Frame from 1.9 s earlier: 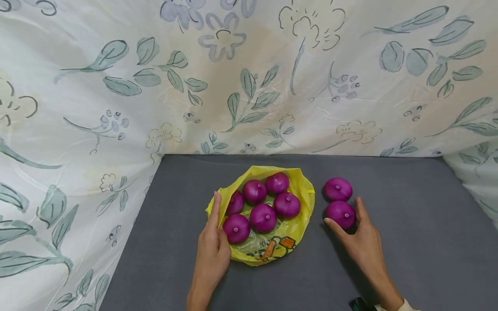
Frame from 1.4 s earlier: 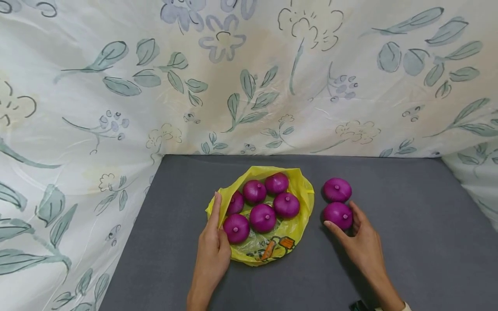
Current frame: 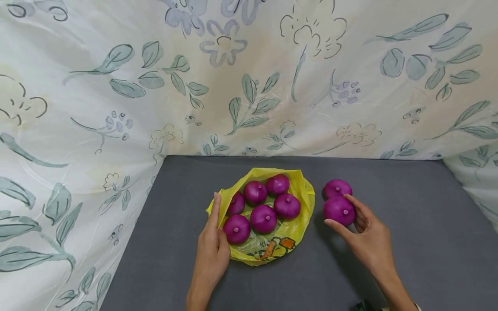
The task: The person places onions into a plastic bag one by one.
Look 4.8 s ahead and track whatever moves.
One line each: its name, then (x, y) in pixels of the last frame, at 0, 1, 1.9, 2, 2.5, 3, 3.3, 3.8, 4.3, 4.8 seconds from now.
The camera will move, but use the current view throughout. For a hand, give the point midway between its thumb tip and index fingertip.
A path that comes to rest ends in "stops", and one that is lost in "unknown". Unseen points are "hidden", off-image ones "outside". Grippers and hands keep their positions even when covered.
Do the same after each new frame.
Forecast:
purple onion: (339, 211) (322, 211) (296, 213) (295, 214) (283, 219) (269, 227) (264, 232) (261, 237) (257, 242) (254, 248)
right hand: (341, 207) (322, 207) (296, 212) (294, 213) (282, 217) (267, 227) (262, 231) (258, 238) (254, 243) (251, 250)

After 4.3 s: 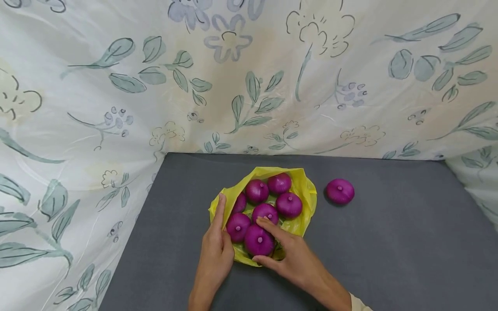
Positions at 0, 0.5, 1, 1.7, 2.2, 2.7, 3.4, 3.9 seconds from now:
right hand: (257, 242) (253, 249) (252, 252) (260, 240) (300, 201) (343, 179) (370, 171) (358, 185)

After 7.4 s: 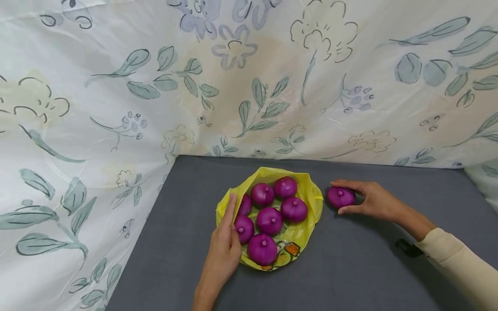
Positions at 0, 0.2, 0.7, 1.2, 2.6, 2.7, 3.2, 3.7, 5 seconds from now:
purple onion: (341, 197) (339, 195) (334, 195) (323, 200) (299, 228) (298, 230) (291, 241) (290, 243) (290, 235)
right hand: (338, 199) (337, 199) (332, 199) (322, 203) (301, 236) (301, 238) (294, 248) (293, 248) (290, 240)

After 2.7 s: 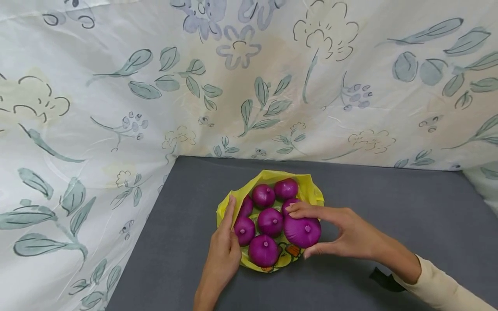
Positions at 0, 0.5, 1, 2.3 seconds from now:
purple onion: (302, 230) (296, 241) (294, 242) (293, 236)
right hand: (304, 238) (298, 248) (296, 248) (292, 240)

